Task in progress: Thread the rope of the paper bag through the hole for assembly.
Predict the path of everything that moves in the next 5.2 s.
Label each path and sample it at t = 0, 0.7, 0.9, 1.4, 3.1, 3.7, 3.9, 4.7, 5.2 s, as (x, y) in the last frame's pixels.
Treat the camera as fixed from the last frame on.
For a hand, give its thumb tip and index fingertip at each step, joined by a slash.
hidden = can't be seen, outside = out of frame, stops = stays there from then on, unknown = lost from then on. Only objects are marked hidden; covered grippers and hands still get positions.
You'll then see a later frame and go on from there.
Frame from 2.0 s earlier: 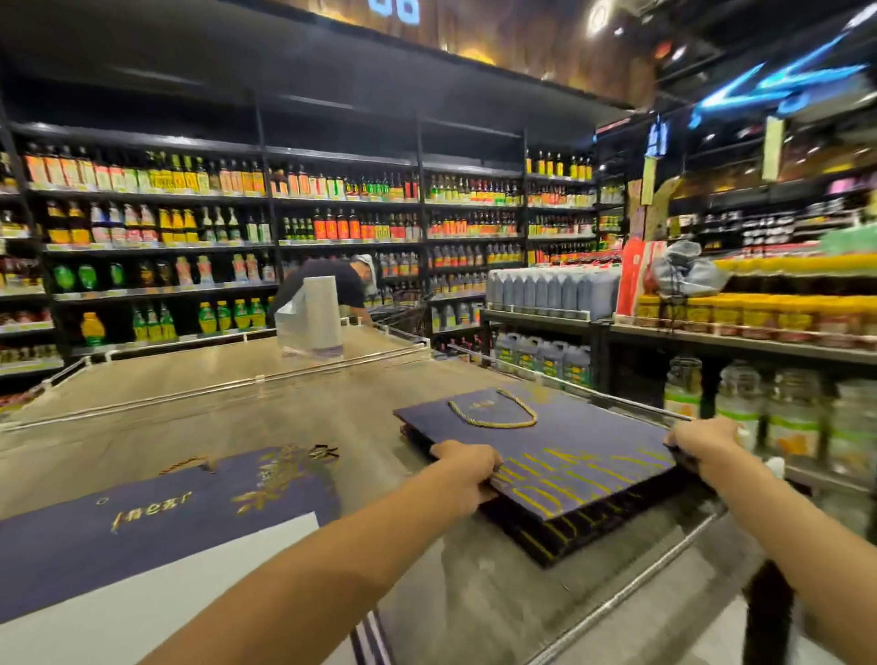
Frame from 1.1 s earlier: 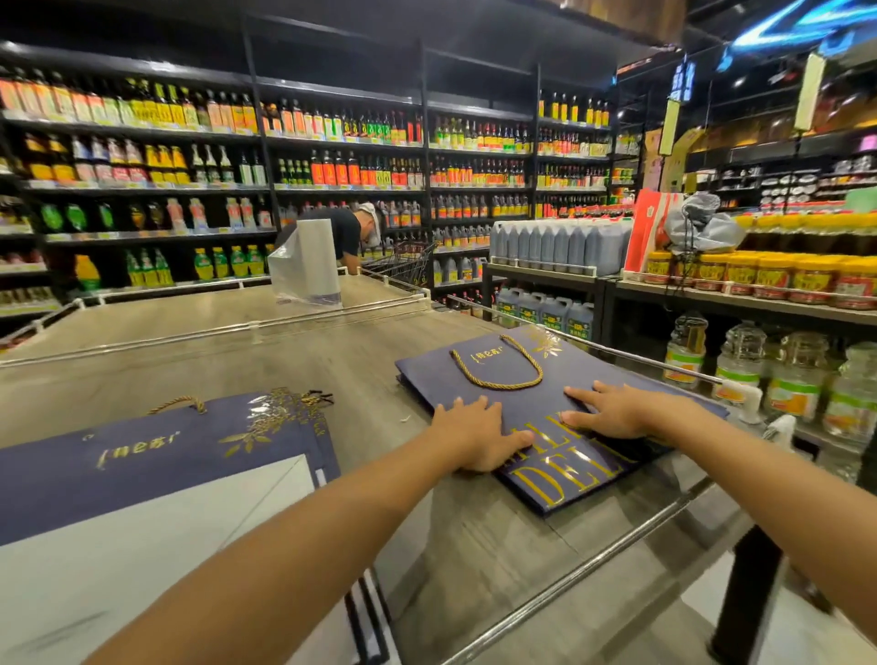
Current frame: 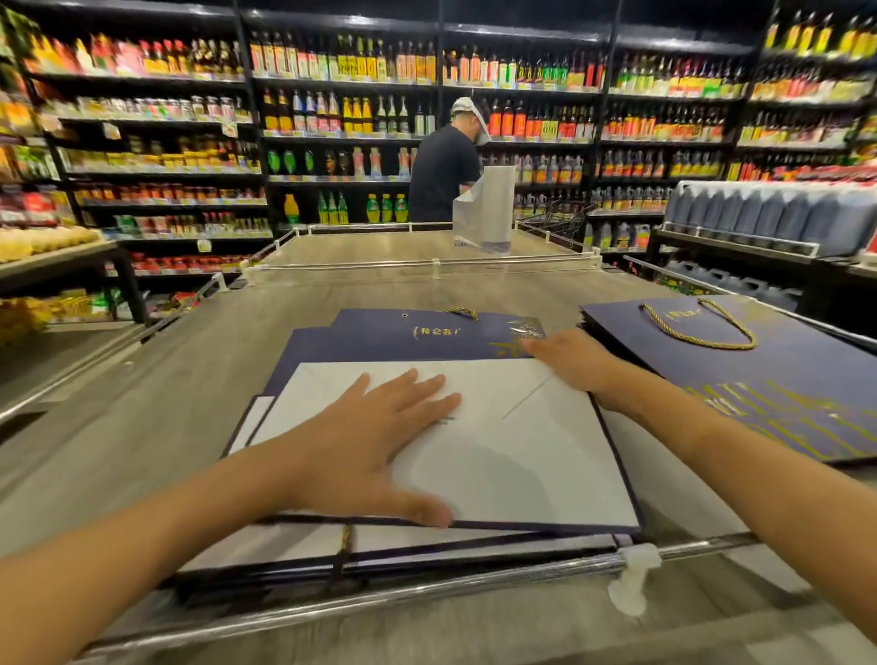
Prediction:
navy paper bag with gold rope handles: (438, 418) (408, 381) (393, 399) (328, 427) (349, 411) (339, 411) (335, 412) (336, 409) (332, 397)
left hand: (455, 518)/(467, 385) (348, 434)/(419, 391) (278, 502)/(357, 417) (513, 478)/(455, 404) (383, 490)/(417, 427) (361, 476)/(389, 431) (358, 481)/(388, 445) (362, 481)/(390, 448) (357, 462)/(372, 445)
right hand: (518, 340)/(536, 368) (532, 337)/(554, 369) (535, 354)/(550, 361) (494, 398)/(500, 409) (469, 317)/(456, 291) (468, 354)/(451, 353) (437, 387)/(421, 336) (423, 402)/(412, 394) (406, 389)/(399, 390)

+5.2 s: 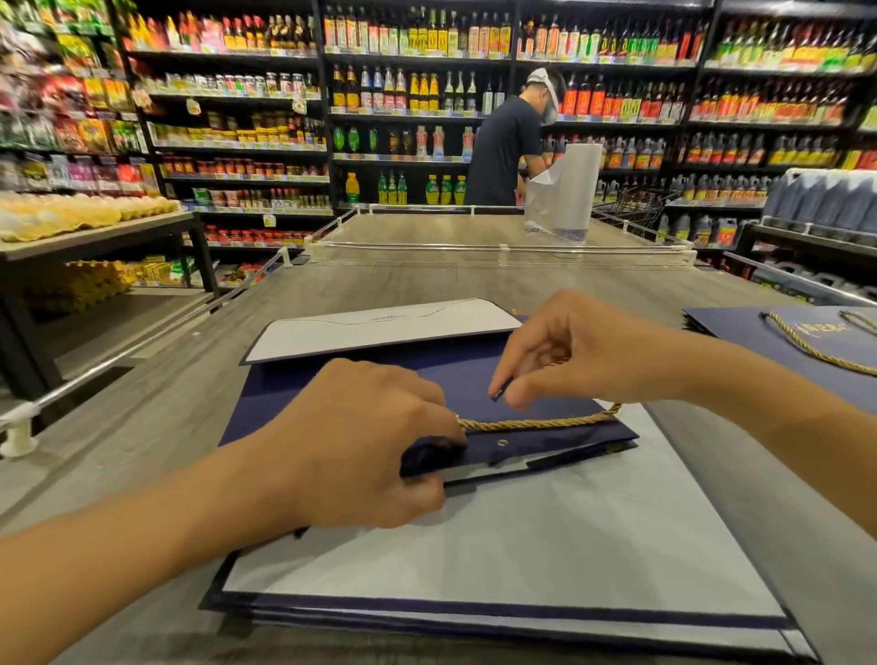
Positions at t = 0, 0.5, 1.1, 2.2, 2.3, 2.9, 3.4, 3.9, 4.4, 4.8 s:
navy paper bag with gold rope handles: (404, 398) (411, 397) (414, 395) (386, 390) (386, 392) (383, 392) (379, 393) (374, 396) (389, 363) (401, 118)
left hand: (437, 486)/(452, 463) (476, 454)/(475, 449) (487, 453)/(485, 454) (498, 371)/(498, 376) (500, 373)/(499, 380) (491, 366)/(523, 343) (486, 370)/(522, 356) (487, 378)/(516, 361) (497, 405)/(496, 349) (368, 127)/(368, 218)
right hand: (498, 401)/(488, 401) (523, 412)/(517, 420) (516, 414)/(496, 424) (498, 347)/(514, 367) (509, 343)/(517, 367) (505, 358)/(531, 389) (505, 358)/(515, 381) (485, 385)/(509, 386) (598, 282)/(596, 275) (510, 371)/(470, 265)

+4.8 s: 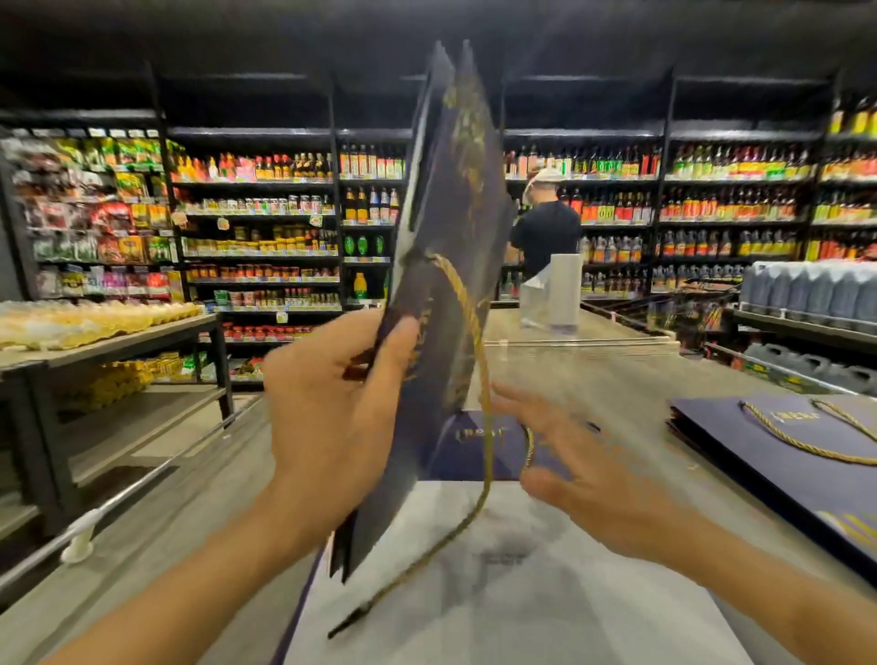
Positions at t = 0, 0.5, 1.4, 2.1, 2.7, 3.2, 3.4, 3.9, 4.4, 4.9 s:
navy paper bag with gold rope handles: (432, 308) (506, 466) (557, 511) (635, 581) (636, 578) (641, 580) (641, 579) (645, 581) stops
left hand: (411, 313)/(410, 370) (392, 416)/(399, 416) (435, 489)/(415, 463) (491, 565)/(505, 567) (493, 553)/(512, 563) (494, 547)/(511, 564) (500, 564)/(516, 561) (495, 553)/(501, 557) (512, 556)/(520, 562) (513, 561)/(495, 569)
right hand: (513, 475)/(478, 387) (516, 445)/(534, 468) (522, 497)/(529, 507) (520, 526)/(511, 532) (525, 508)/(518, 523) (512, 519)/(502, 526) (503, 528)/(485, 521) (513, 499)/(481, 479) (516, 508)/(493, 494) (517, 523)/(493, 495)

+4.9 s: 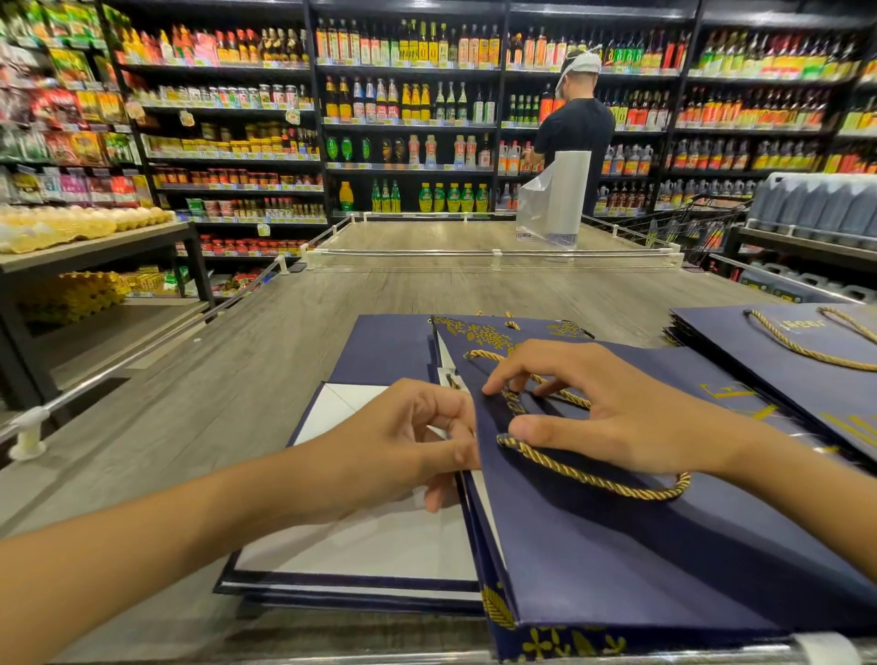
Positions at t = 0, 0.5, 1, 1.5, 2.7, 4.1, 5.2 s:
navy paper bag with gold rope handles: hidden hidden hidden (688, 449) (643, 349) outside outside
navy paper bag with gold rope handles: (391, 528) (391, 528) (391, 528) (391, 528) (391, 528) (391, 528) (555, 438)
left hand: (498, 457)/(477, 466) (497, 407)/(535, 409) (489, 379)/(494, 429) (472, 380)/(477, 430) (350, 242)/(418, 274) (831, 398)/(724, 347) (451, 390)/(448, 408)
right hand: (505, 419)/(479, 392) (508, 399)/(474, 372) (505, 405)/(466, 361) (526, 379)/(501, 370) (772, 293)/(773, 302) outside (612, 338)/(622, 361)

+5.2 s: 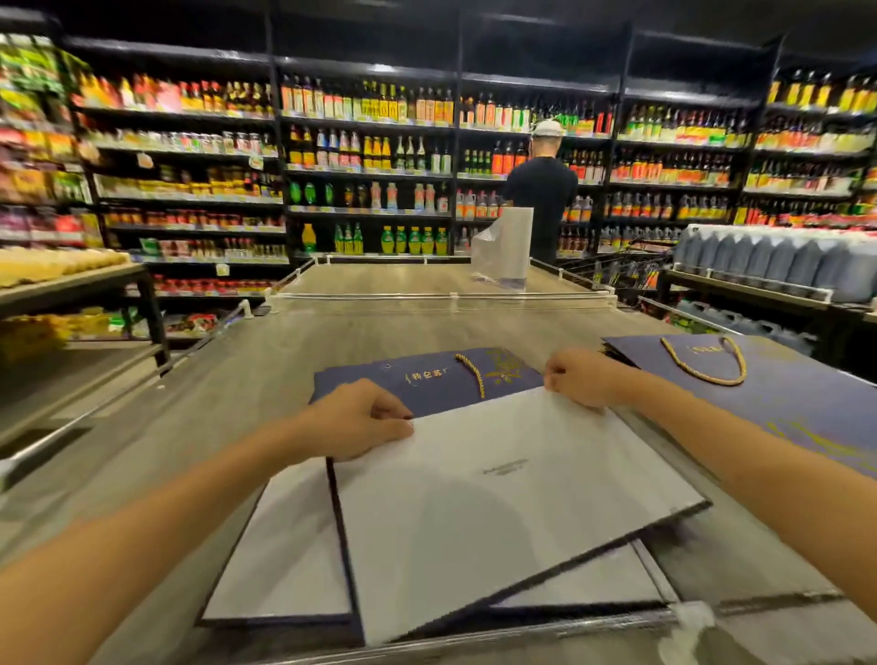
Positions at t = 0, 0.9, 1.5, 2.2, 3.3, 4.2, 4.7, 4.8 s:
navy paper bag with gold rope handles: (486, 459) (489, 456) (481, 457) (474, 490) stops
left hand: (410, 426)/(408, 442) (332, 351)/(326, 370) (380, 490)/(380, 493) (373, 484)/(343, 492) (366, 486)/(369, 490) (375, 489)/(375, 483) (384, 486)/(399, 485) (376, 491)/(405, 481)
right hand: (549, 375)/(558, 394) (475, 338)/(472, 348) (414, 255)/(405, 263) (376, 496)/(366, 483) (359, 456)/(358, 454) (362, 453)/(364, 447) (371, 414)/(347, 407) (381, 414)/(351, 403)

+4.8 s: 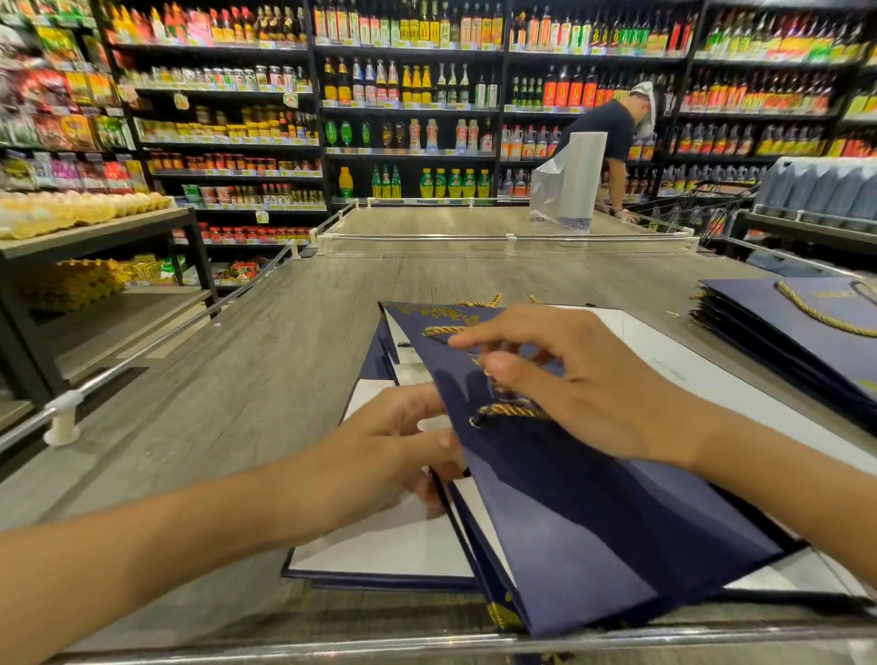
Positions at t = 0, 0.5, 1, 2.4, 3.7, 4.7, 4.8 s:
navy paper bag with gold rope handles: (589, 446) (594, 442) (596, 442) (677, 175) (628, 423) (617, 425) (618, 426)
left hand: (490, 445)/(521, 434) (468, 417)/(509, 422) (454, 394)/(463, 400) (434, 225)/(438, 271) (457, 393)/(418, 421) (437, 387)/(410, 410) (436, 382)/(416, 409)
right hand: (482, 353)/(440, 340) (468, 423)/(454, 389) (477, 358)/(462, 367) (658, 136)/outside (540, 333)/(532, 337) (495, 398)/(483, 371) (512, 388)/(496, 383)

